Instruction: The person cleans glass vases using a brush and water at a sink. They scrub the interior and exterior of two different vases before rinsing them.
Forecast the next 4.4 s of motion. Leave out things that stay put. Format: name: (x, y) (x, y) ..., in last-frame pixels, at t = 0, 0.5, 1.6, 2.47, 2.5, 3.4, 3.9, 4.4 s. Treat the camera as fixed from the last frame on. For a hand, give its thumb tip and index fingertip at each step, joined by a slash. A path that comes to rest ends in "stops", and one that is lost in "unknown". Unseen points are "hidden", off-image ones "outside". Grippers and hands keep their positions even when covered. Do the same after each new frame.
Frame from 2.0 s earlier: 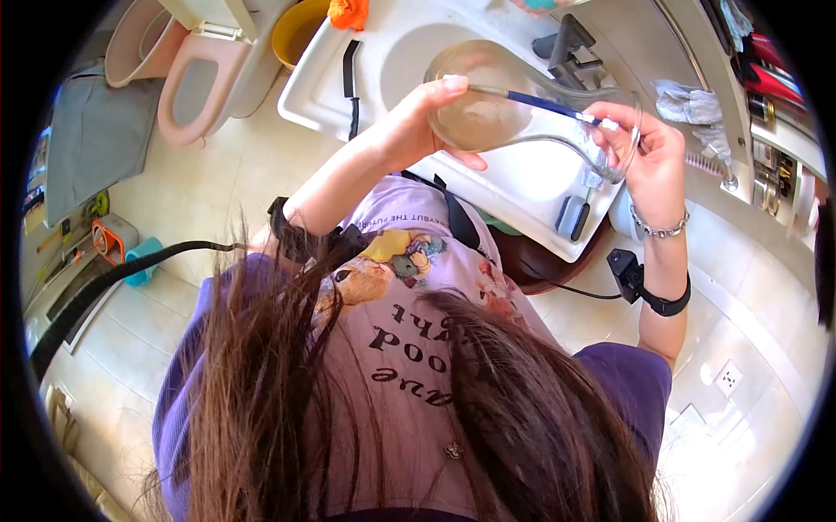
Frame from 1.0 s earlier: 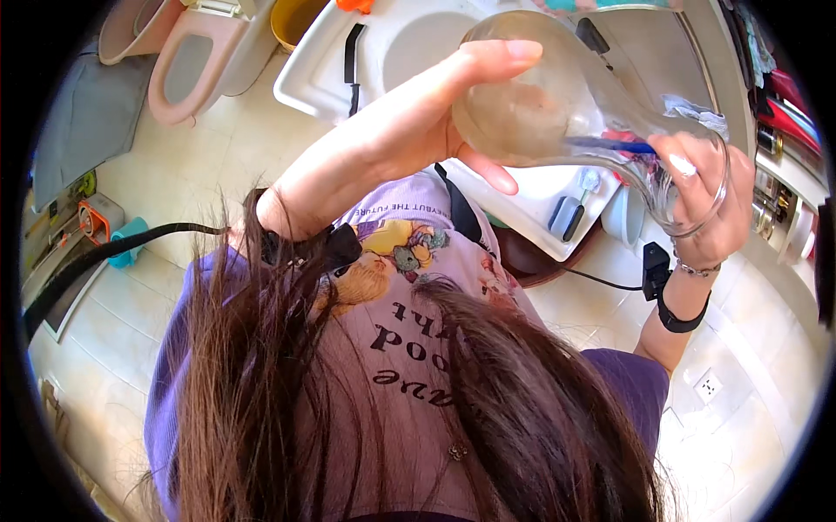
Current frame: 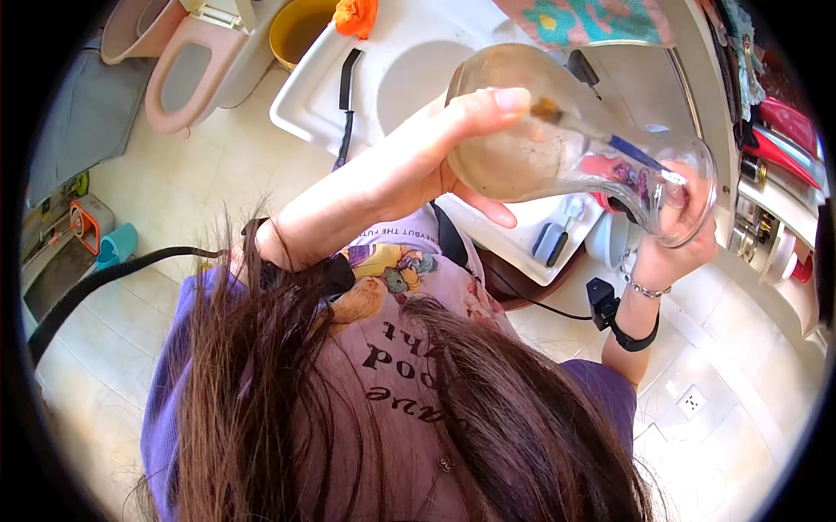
clear glass vase: (568, 141) (566, 148) (563, 174) (561, 179) (563, 179) (425, 100) (423, 87) (399, 91)
blue-handled paintbrush: (614, 142) (595, 178) (600, 211) (582, 205) (585, 202) (573, 221) (562, 225) (562, 201)
left hand: (520, 94)/(543, 111) (520, 105)/(539, 117) (511, 113)/(547, 137) (501, 123)/(539, 140) (504, 123)/(538, 136) (433, 107)/(399, 71) (421, 110)/(431, 62) (368, 71)/(380, 80)
right hand: (668, 178)/(664, 166) (646, 178)/(648, 174) (659, 213)/(672, 197) (639, 213)/(649, 191) (638, 213)/(649, 191) (595, 240)/(603, 239) (584, 246)/(587, 247) (584, 224)/(582, 231)

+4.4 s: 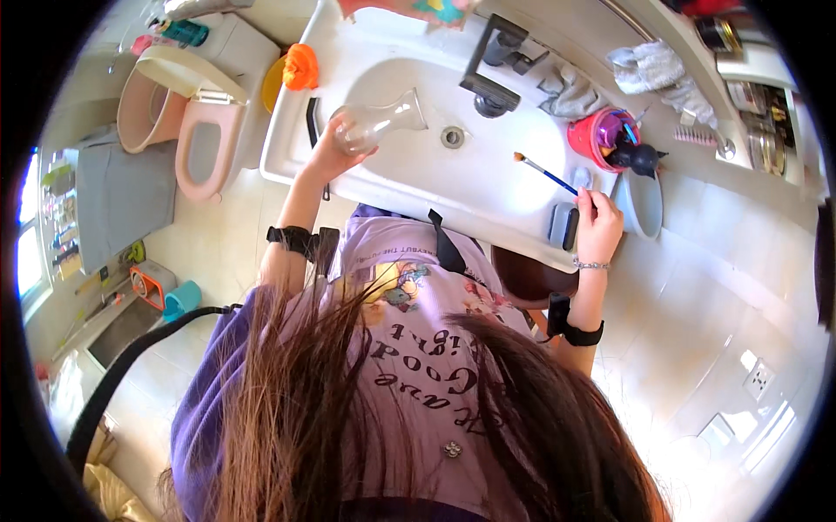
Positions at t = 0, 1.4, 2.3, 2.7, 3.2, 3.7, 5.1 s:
clear glass vase: (378, 123) (413, 147) hidden hidden hidden hidden hidden
blue-handled paintbrush: (551, 176) (708, 135) (573, 185) (560, 195) (564, 191) (556, 172) (577, 177)
left hand: (342, 115)/(361, 118) (428, 253)/(380, 54) unknown
right hand: (580, 192)/(583, 200) (694, 167)/(664, 170) (573, 177)/(579, 166) (568, 186)/(576, 167) (569, 173)/(575, 165) (567, 166)/(567, 163) (578, 174)/(569, 160)

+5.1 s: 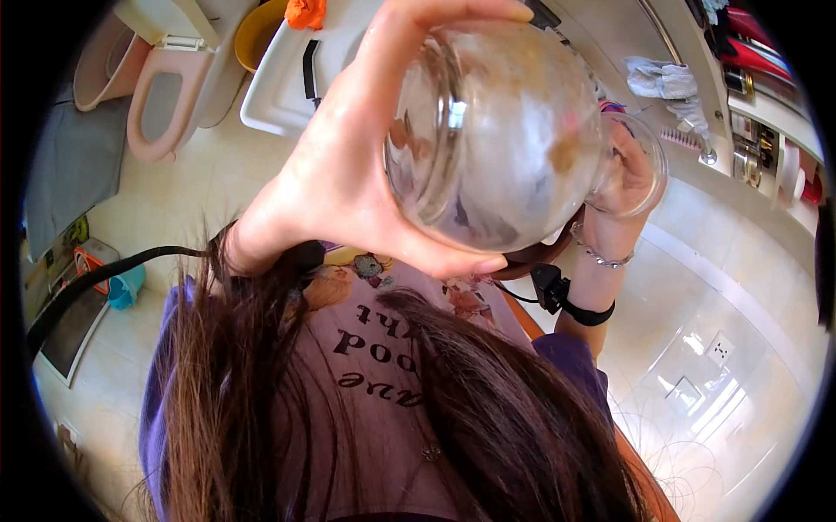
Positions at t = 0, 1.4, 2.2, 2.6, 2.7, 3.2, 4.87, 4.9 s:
clear glass vase: hidden (502, 150) (518, 160) (525, 167) (524, 165) (535, 156) (524, 163) (524, 170)
blue-handled paintbrush: (601, 153) (562, 151) (564, 191) (567, 201) (555, 204) (572, 184) (577, 183) (562, 184)
right hand: (607, 150)/(590, 135) (573, 136)/(561, 129) (603, 166)/(591, 156) (618, 171)/(605, 158) (615, 176)/(603, 161) (622, 171)/(608, 160) (621, 190)/(601, 175) (620, 190)/(600, 175)

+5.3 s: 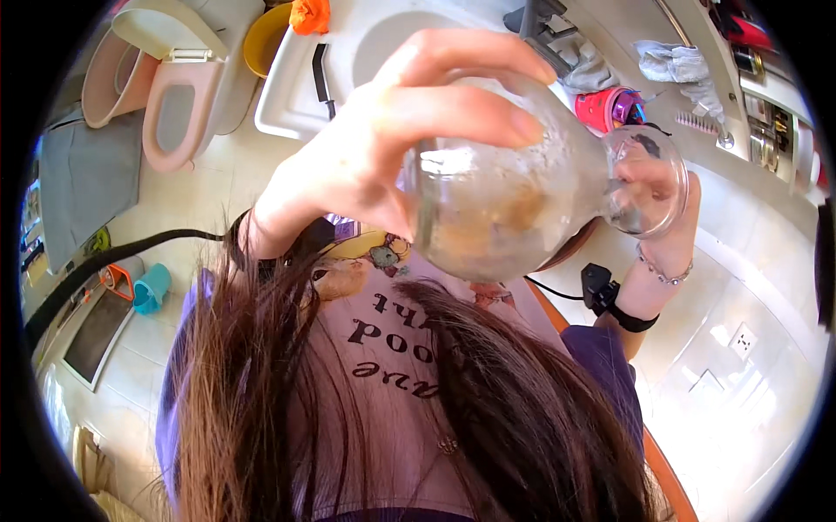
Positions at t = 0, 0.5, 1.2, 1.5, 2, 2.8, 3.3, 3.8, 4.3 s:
clear glass vase: (533, 176) (521, 184) (538, 192) (419, 98) (423, 78) (441, 93) (409, 83) (400, 80) (410, 81)
blue-handled paintbrush: (590, 191) (560, 207) (563, 191) (588, 149) (544, 68) (544, 113) (518, 113) (516, 109) (511, 107)
left hand: (488, 214)/(512, 126) (485, 217)/(503, 131) (497, 233)/(525, 159) (398, 165)/(364, 53) (397, 81)/(384, 64) (410, 84)/(424, 84) (373, 78)/(383, 73) (365, 77)/(374, 72) (381, 75)/(388, 73)
right hand: (619, 184)/(609, 167) (618, 197)/(630, 164) (623, 191)/(626, 137) (616, 176)/(614, 165) (567, 64)/(562, 51) (566, 124)/(558, 119) (528, 128)/(521, 124) (520, 125)/(519, 118) (520, 120)/(512, 121)

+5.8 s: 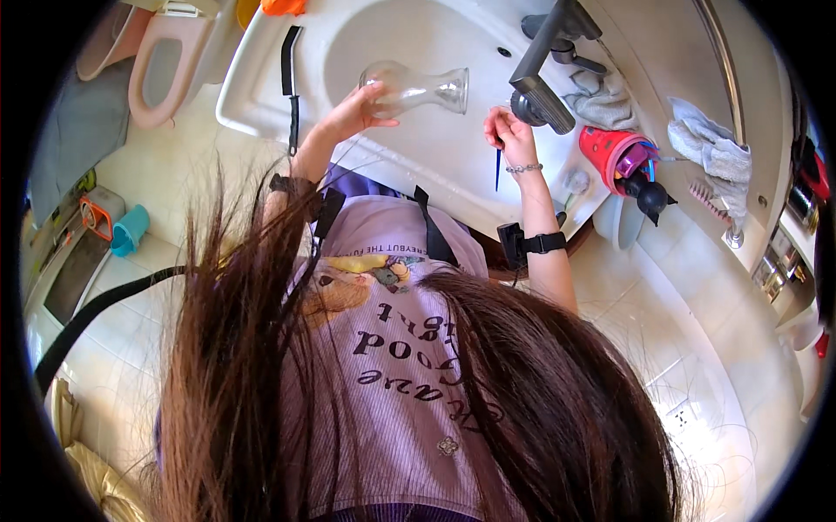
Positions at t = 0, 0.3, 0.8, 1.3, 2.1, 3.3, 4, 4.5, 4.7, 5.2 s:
clear glass vase: (413, 90) (414, 90) (414, 87) (419, 90) (455, 105) (403, 76) (371, 63) (378, 39) (332, 14) (403, 135)
blue-handled paintbrush: (498, 157) (506, 155) (498, 150) (509, 148) (534, 201) (537, 152) (558, 145) (590, 198) (605, 225) (608, 251)
left hand: (379, 82)/(392, 81) (382, 83)/(393, 78) (382, 79)/(393, 78) (387, 79)/(399, 78) (423, 77)/(453, 96) (412, 85)/(385, 40) (368, 62)/(335, 31) (340, 39)/(315, 2) (278, 29)/outside (297, 179)/(378, 124)
right hand: (496, 116)/(484, 108) (503, 106)/(502, 124) (497, 103)/(492, 109) (499, 105)/(486, 99) (541, 156)/(529, 149) (522, 133)/(536, 119) (556, 119)/(559, 103) (588, 196)/(590, 183) (605, 224)/(612, 223) (574, 276)/(613, 212)

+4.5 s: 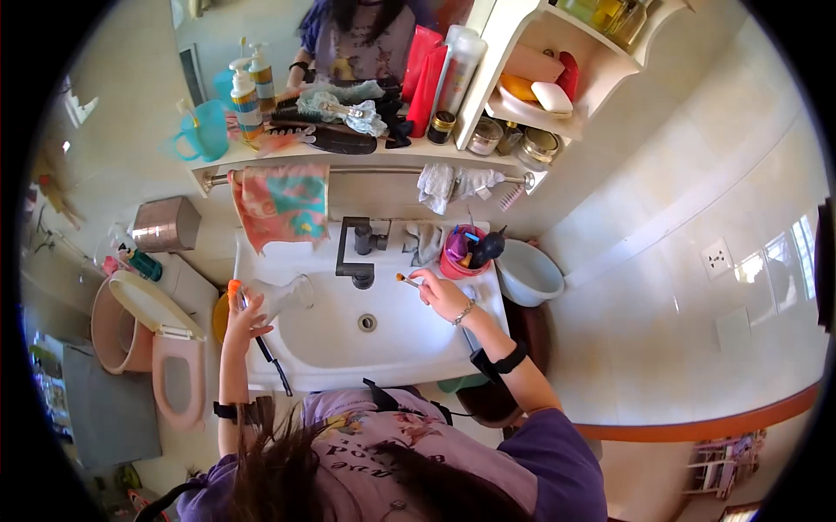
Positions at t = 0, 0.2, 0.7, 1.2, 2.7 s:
clear glass vase: (277, 296) (249, 287) (291, 319) (318, 334) (255, 278)
blue-handled paintbrush: (425, 290) (433, 289) (410, 290) (330, 293) (273, 263)
left hand: (259, 299)/(246, 290) (232, 293)/(223, 287) (253, 342)/(281, 320) (284, 345)/(310, 327) (251, 322)/(265, 320)
right hand: (420, 290)/(416, 284) (434, 288)/(434, 283) (398, 315)/(384, 273) (326, 328)/(319, 287) (253, 291)/(249, 259)

